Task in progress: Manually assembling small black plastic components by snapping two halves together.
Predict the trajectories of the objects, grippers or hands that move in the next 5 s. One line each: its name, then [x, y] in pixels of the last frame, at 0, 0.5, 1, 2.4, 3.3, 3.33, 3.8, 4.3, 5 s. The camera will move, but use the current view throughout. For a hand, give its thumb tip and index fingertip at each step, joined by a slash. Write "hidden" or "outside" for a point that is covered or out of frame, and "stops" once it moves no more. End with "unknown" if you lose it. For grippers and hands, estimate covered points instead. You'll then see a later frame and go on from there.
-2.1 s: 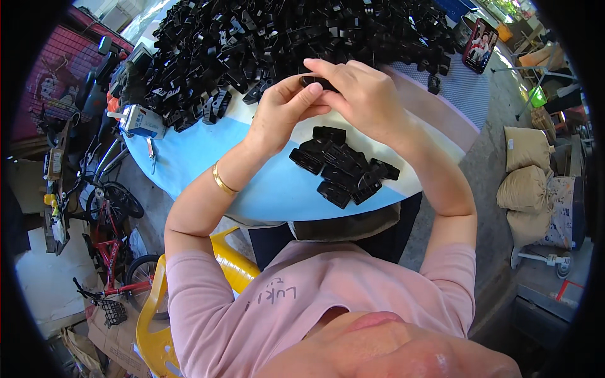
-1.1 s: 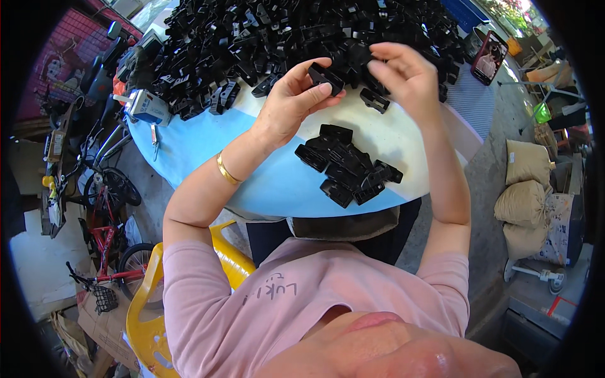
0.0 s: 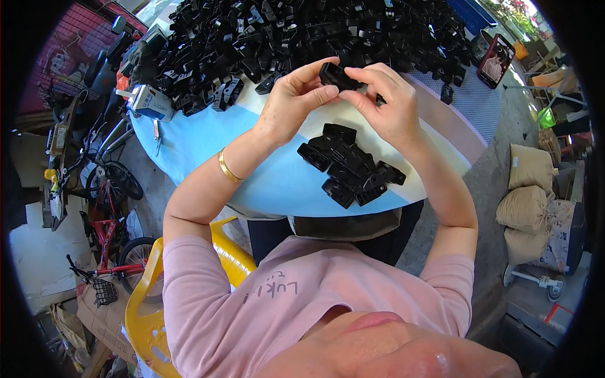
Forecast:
black plastic clip: [338, 77] [344, 129] [346, 181] [346, 181] [346, 181] [346, 181] hidden hidden hidden
black plastic clip: hidden hidden hidden [332, 73] [326, 92] [337, 109] [346, 166] stops
left hand: [335, 92]/[338, 63] [356, 142]/[375, 111] [345, 115]/[347, 84] [331, 87]/[330, 61] [346, 111]/[355, 82] [355, 125]/[366, 92] [341, 124]/[357, 102] [324, 87]/[331, 78] [309, 61]/[330, 63]
right hand: [347, 92]/[349, 72] [385, 44]/[384, 34] [379, 43]/[368, 29] [348, 76]/[349, 49] [400, 36]/[401, 25] [409, 36]/[408, 24] [402, 45]/[408, 37] [350, 66]/[352, 48] [338, 90]/[333, 76]

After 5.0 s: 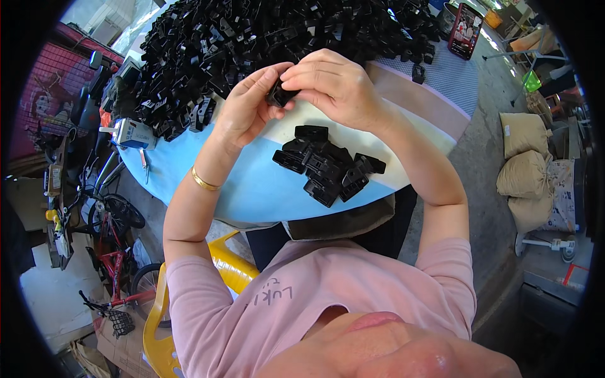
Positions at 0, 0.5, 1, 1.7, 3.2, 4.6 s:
black plastic clip: [282, 93] [283, 96] [288, 95] [333, 126] stops
black plastic clip: hidden hidden hidden [281, 98] [284, 98] [309, 129]
left hand: [267, 69]/[290, 67] [274, 71]/[291, 84] [299, 104]/[306, 90] [276, 109]/[275, 92] [293, 93]/[296, 76] [285, 87]/[286, 77]
right hand: [299, 92]/[290, 80] [303, 95]/[286, 75] [325, 58]/[322, 29] [365, 25]/[368, 14] [375, 24]/[384, 11] [393, 37]/[400, 26]

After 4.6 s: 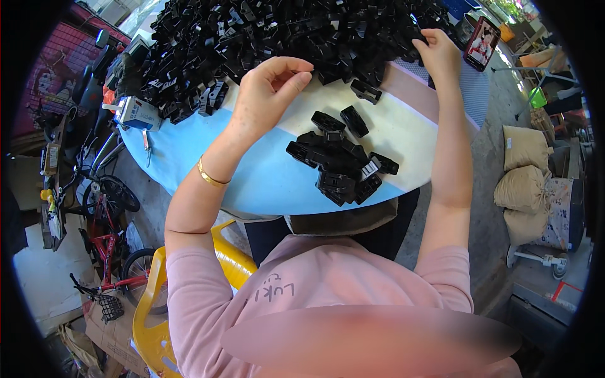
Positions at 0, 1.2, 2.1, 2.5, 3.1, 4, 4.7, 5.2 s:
black plastic clip: hidden hidden [293, 73] [298, 92] [299, 87] hidden hidden hidden
black plastic clip: hidden hidden hidden hidden hidden [304, 70] [305, 82] [306, 76]
left hand: [303, 78]/[303, 69] [317, 132]/[312, 99] [290, 69]/[301, 52] [287, 66]/[309, 72] [308, 97]/[320, 77] [306, 89]/[304, 77] [312, 100]/[295, 82] [306, 90]/[306, 69]
right hand: [408, 40]/[416, 30] [396, 43]/[404, 37] [324, 81]/[315, 57] [321, 90]/[310, 80] [365, 50]/[365, 30] [340, 81]/[326, 59] [322, 77]/[312, 77] [317, 78]/[314, 63]

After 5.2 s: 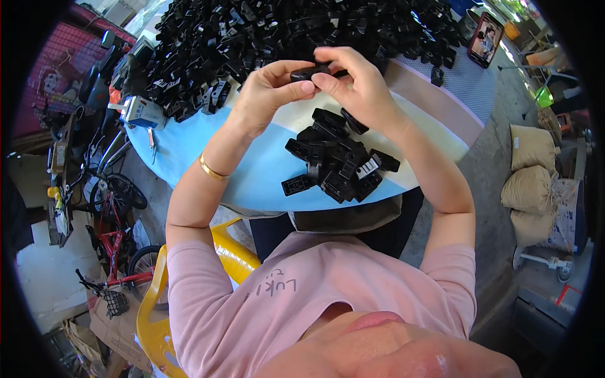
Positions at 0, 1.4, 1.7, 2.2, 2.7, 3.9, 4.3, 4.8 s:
bunch of black plastic clips: [339, 162] [341, 207] hidden hidden hidden hidden hidden hidden
left hand: [311, 88]/[311, 67] [332, 223]/[350, 218] [322, 241]/[337, 239] [351, 230]/[356, 212] [356, 234]/[355, 215] [358, 186]/[364, 171] [329, 82]/[337, 56] [327, 83]/[328, 55]
right hand: [321, 76]/[319, 60] [361, 227]/[359, 222] [371, 241]/[367, 240] [377, 214]/[375, 204] [323, 173]/[316, 146] [368, 26]/[374, 25] [372, 25]/[374, 18] [361, 15]/[364, 10]

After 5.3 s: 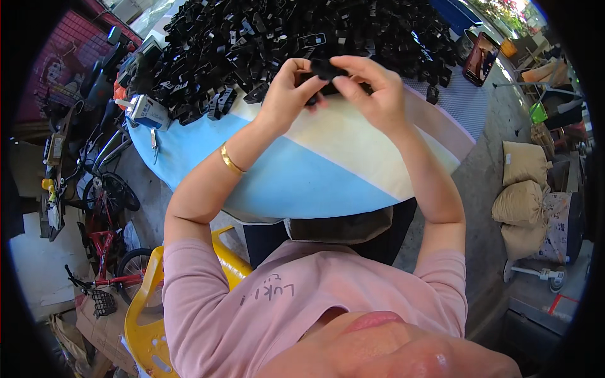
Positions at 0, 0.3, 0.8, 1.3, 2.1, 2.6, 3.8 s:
black plastic clip: [320, 74] [322, 89] [330, 73] [318, 73] [352, 174] stops
left hand: [324, 77]/[320, 70] [327, 105]/[335, 91] [320, 78]/[326, 64] [319, 73]/[327, 63] [345, 125]/[346, 103] [316, 84]/[311, 77] [319, 76]/[321, 57]
right hand: [339, 79]/[335, 58] [332, 91]/[323, 74] [341, 72]/[341, 54] [331, 84]/[330, 67] [387, 32]/[390, 19] [345, 70]/[338, 53] [331, 79]/[337, 69]

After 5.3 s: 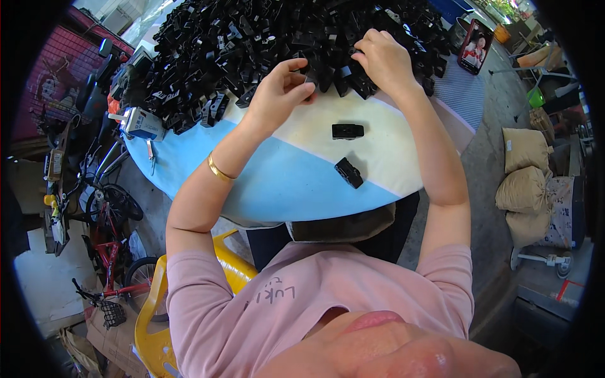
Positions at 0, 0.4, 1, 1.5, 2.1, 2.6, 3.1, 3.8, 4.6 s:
black plastic clip: hidden [308, 84] [309, 77] [315, 88] [320, 154] stops
black plastic clip: hidden hidden hidden hidden [310, 80] [309, 78] [315, 87] [332, 145] [323, 140]
black plastic clip: hidden hidden hidden hidden hidden hidden hidden [297, 91] [311, 94]
left hand: [309, 85]/[309, 68] [318, 94]/[312, 71] [318, 88]/[315, 70] [317, 95]/[324, 79] [307, 94]/[316, 73] [310, 91]/[306, 68] [308, 76]/[318, 72] [340, 133]/[343, 119] [307, 79]/[312, 82]
right hand: [356, 54]/[359, 46] [338, 72]/[338, 64] [331, 82]/[332, 76] [372, 40]/[379, 28] [372, 48]/[372, 38] [326, 78]/[321, 50] [321, 90]/[312, 61] [407, 58]/[399, 45] [328, 95]/[315, 78]

